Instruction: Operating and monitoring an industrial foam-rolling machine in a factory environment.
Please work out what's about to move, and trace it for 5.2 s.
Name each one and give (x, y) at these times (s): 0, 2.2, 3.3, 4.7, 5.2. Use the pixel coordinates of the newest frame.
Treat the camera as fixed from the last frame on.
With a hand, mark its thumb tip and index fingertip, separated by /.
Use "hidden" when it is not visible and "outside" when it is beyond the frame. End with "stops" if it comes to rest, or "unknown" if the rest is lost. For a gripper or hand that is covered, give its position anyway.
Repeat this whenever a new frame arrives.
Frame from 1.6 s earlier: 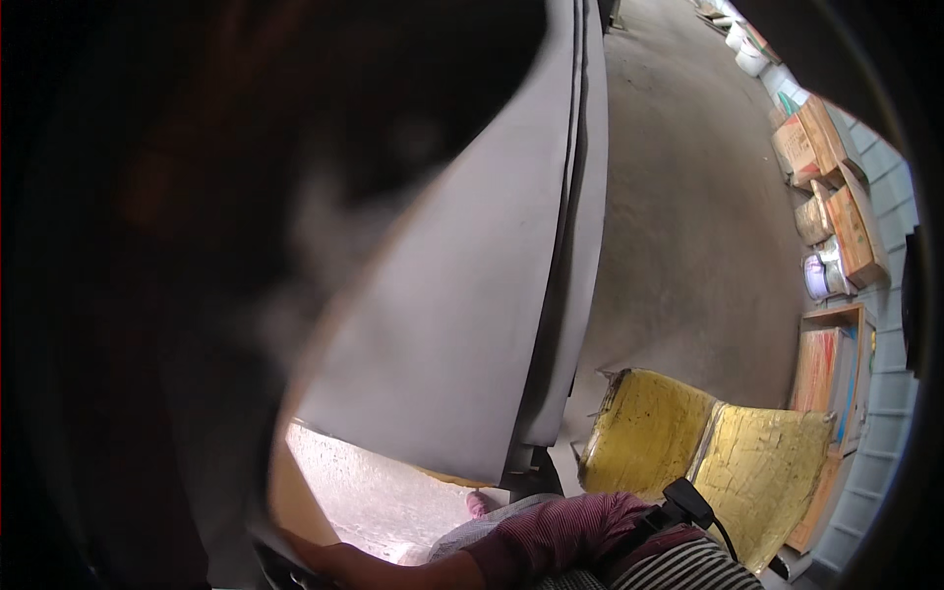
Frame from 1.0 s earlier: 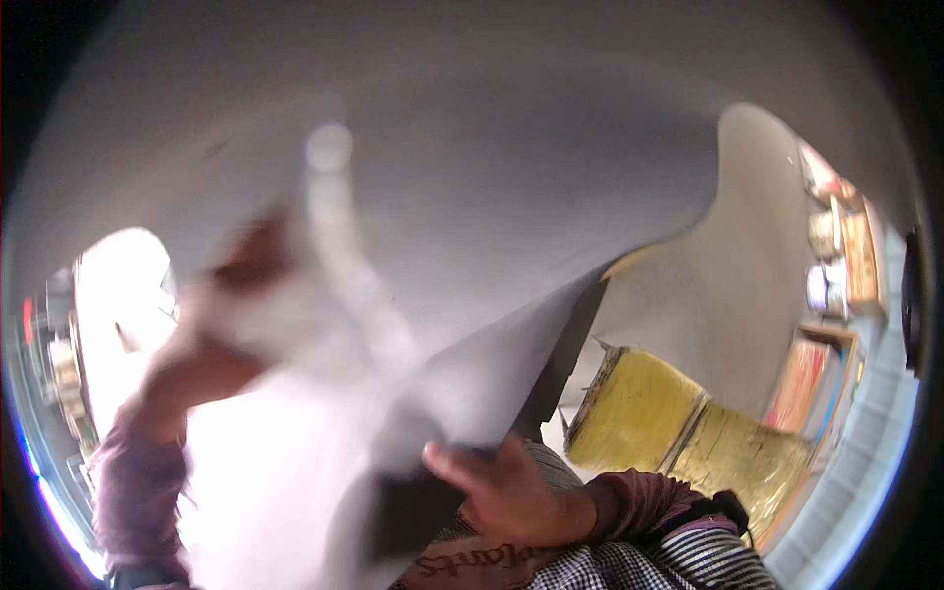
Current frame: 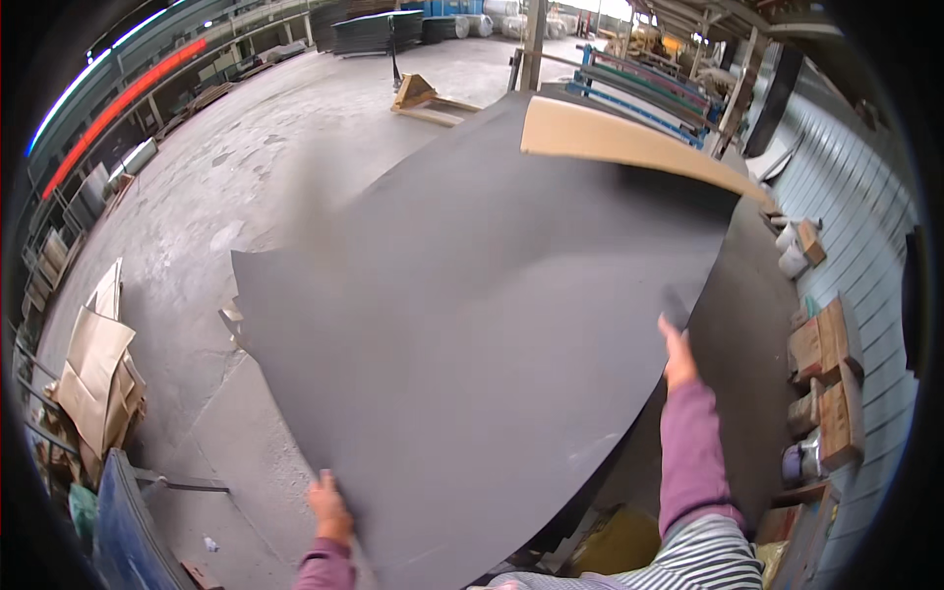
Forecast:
large gray foam sheet with tan backing: (479, 317) hidden hidden hidden (588, 231)
left hand: (348, 463)/(352, 470) (157, 332)/(158, 339) (116, 480)/(113, 494) (112, 506)/(112, 519) (83, 404)/(92, 420)
right hand: (699, 335)/(691, 336) (289, 212)/(294, 211) (61, 432)/(63, 435) (120, 568)/(124, 563) (85, 422)/(84, 420)

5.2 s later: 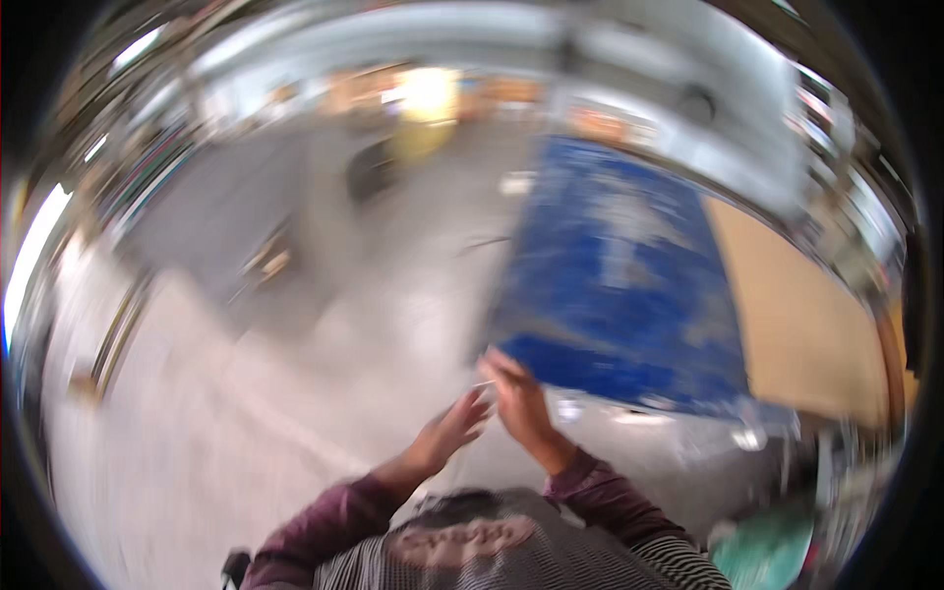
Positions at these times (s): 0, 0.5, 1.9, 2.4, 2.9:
left hand: (463, 399)/(481, 392) (132, 399)/(145, 405) unknown
right hand: (496, 384)/(486, 369) (146, 424)/(140, 413) (54, 432)/(52, 433) (49, 412)/(47, 412) (37, 404)/(38, 404)

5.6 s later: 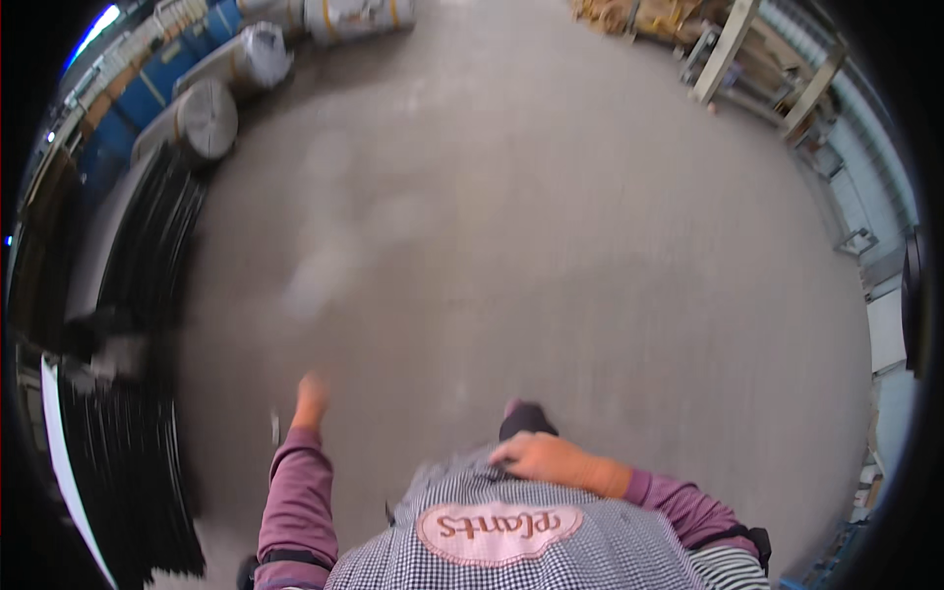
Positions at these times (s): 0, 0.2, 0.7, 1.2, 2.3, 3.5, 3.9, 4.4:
thin dark scrap strip: hidden hidden (411, 98) (411, 98) (477, 172) (516, 51) (537, 27) hidden
left hand: (333, 373)/(326, 366) (369, 198)/(365, 191) (337, 277)/(330, 284) (389, 154)/(386, 161) (480, 63)/(475, 65) (466, 53)/(461, 58) (439, 22)/(436, 26) outside
right hand: (510, 475)/(499, 471) (525, 303)/(511, 305) (511, 76)/(506, 77) outside (473, 100)/(472, 103) (512, 6)/(512, 9) outside unknown

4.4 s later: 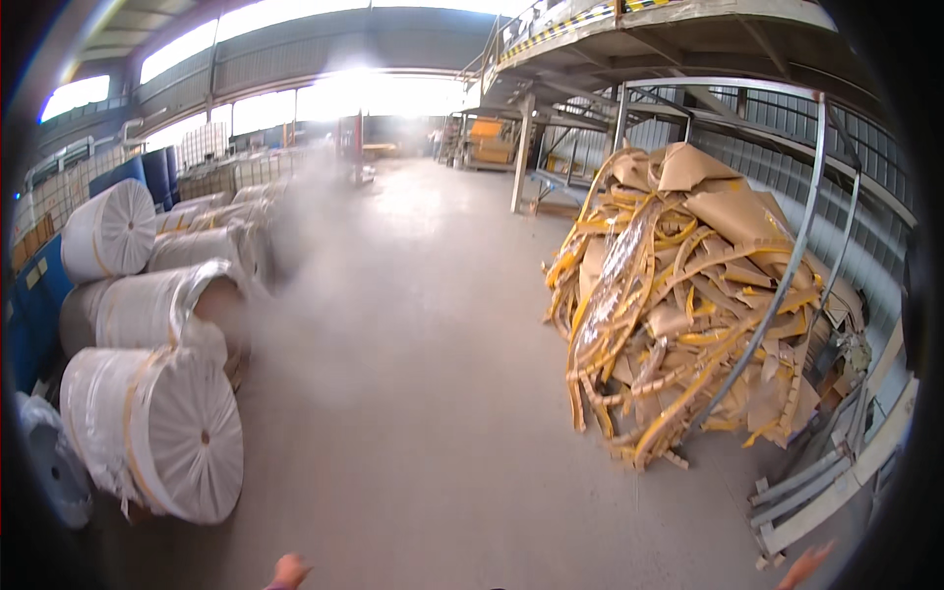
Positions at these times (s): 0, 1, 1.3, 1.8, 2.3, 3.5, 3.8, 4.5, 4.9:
left hand: (313, 560)/(314, 557) (393, 264)/(389, 265) (364, 285)/(362, 285) (394, 239)/(392, 243) (374, 233)/(374, 235) (407, 185)/(406, 186) (422, 167)/(421, 168) stops

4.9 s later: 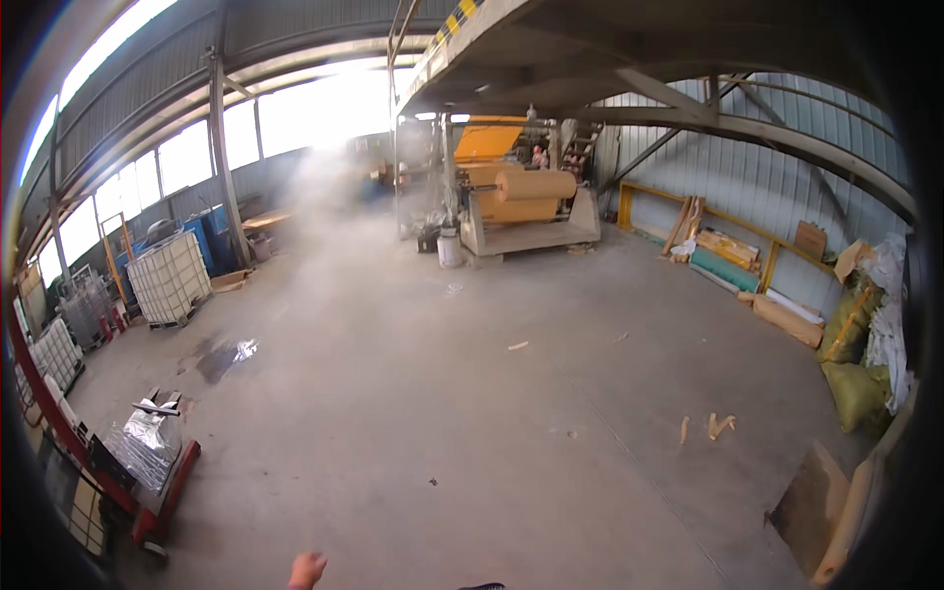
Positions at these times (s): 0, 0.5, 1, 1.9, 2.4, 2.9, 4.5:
left hand: (327, 559)/(319, 554) (317, 476)/(318, 483) (316, 388)/(314, 393) (317, 278)/(315, 283) (308, 274)/(309, 278) (316, 241)/(316, 244) (358, 207)/(358, 208)
right hand: outside (540, 413)/(542, 410) (516, 370)/(519, 372) (449, 292)/(453, 292) (403, 243)/(406, 244) (402, 242)/(404, 243) (389, 199)/(391, 198)

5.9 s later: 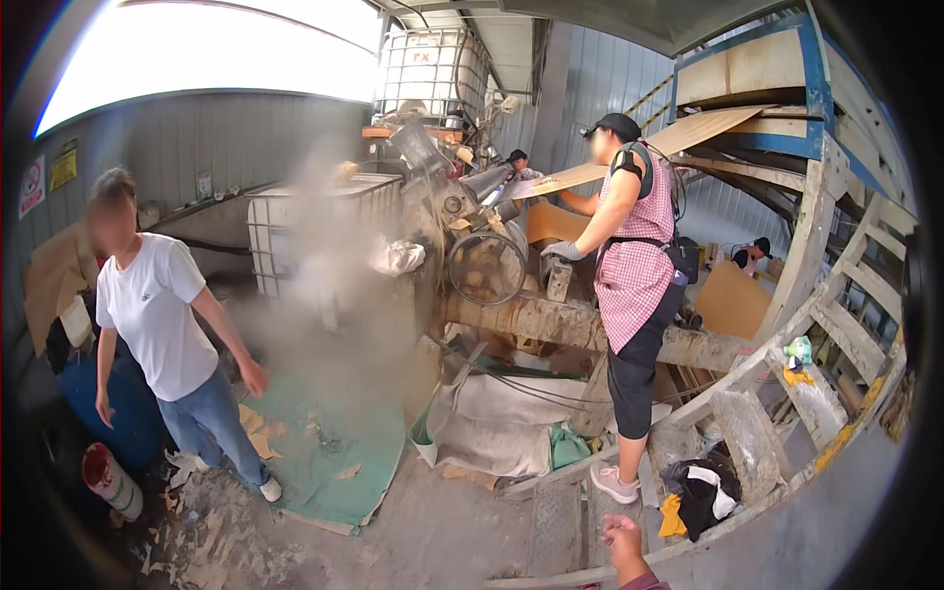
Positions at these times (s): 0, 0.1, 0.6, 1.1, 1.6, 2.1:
right hand: (604, 532)/(606, 518) (604, 532)/(609, 519) (636, 551)/(639, 537) outside outside (741, 588)/(752, 571)

